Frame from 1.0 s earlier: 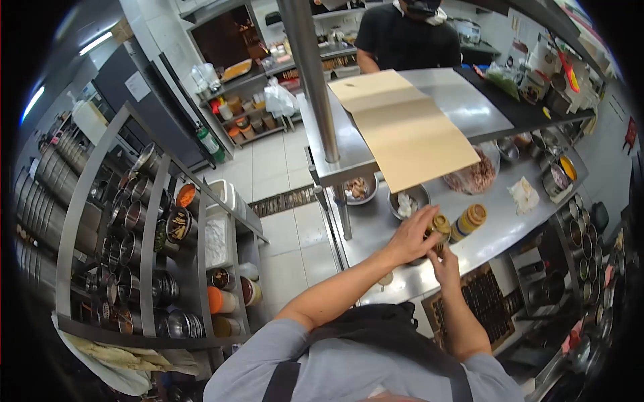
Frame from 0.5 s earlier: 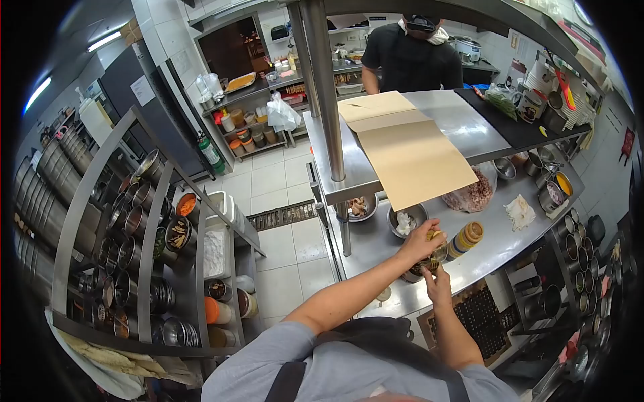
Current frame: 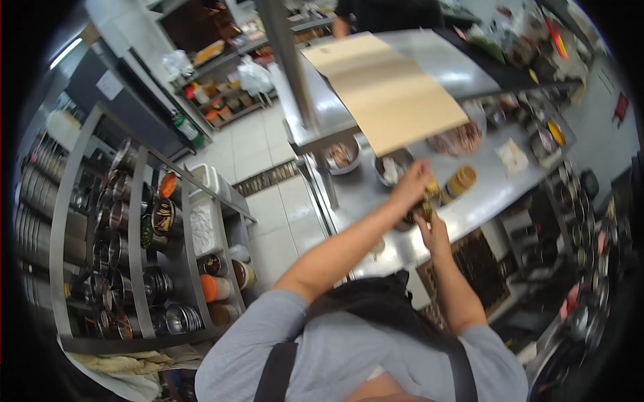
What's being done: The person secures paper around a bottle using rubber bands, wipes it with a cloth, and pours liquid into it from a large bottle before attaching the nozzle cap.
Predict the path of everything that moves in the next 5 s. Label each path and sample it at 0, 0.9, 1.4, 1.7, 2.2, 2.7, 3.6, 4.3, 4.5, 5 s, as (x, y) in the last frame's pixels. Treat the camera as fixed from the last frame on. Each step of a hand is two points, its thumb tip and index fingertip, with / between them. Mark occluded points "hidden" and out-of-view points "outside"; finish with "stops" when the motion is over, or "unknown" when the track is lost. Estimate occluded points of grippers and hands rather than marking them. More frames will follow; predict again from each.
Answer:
squeeze bottle with yellow band: (457, 185) (457, 185) (458, 183) (454, 177) (477, 186) (489, 191) (481, 192) (481, 189) (479, 191) (479, 194)
translucent nozzle cap: (376, 246) (402, 249) (415, 251) (465, 234) (517, 163) (536, 170) (546, 164) (495, 173) (517, 170) (519, 175)
left hand: (431, 173)/(428, 164) (382, 249)/(376, 234) (405, 264)/(399, 248) (449, 254)/(448, 234) (494, 178)/(488, 156) (503, 187)/(514, 170) (514, 174)/(514, 149) (493, 168)/(501, 143) (487, 186)/(478, 168) (492, 195)/(484, 178)
right hand: (417, 217)/(420, 210) (443, 250)/(451, 243) (450, 196)/(467, 170) (450, 187)/(458, 167) (476, 200)/(477, 171) (490, 205)/(489, 176) (478, 207)/(475, 174) (476, 205)/(476, 170) (473, 207)/(472, 173) (474, 209)/(471, 177)

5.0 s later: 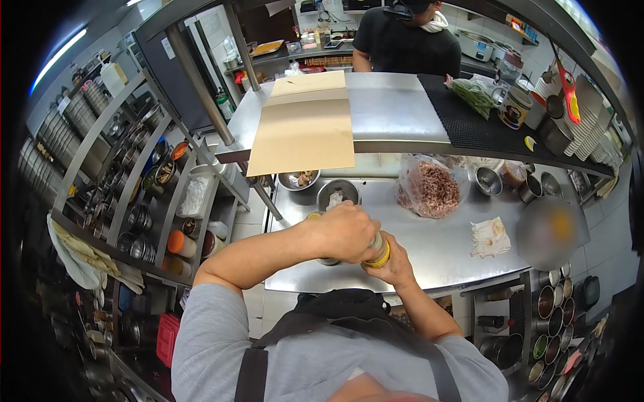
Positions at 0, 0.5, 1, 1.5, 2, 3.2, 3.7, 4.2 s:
squeeze bottle with yellow band: (377, 253) (385, 248) (376, 262) (383, 253) (389, 246) (404, 241) (408, 245) (418, 256)
translucent nozzle cap: (373, 241) (388, 226) (377, 241) (380, 230) (396, 216) (409, 212) (409, 225) (420, 238)
left hand: (361, 254)/(364, 235) (388, 226)/(366, 204) (370, 258)/(395, 228) (381, 254)/(387, 219) (376, 244)/(395, 202) (388, 221)/(373, 188) (421, 238)/(399, 219) (431, 255)/(410, 232)
right hand: (363, 265)/(376, 232) (369, 256)/(388, 226) (364, 277)/(373, 240) (368, 268)/(382, 229) (373, 259)/(389, 219) (385, 251)/(408, 218) (389, 255)/(419, 229) (397, 264)/(429, 237)

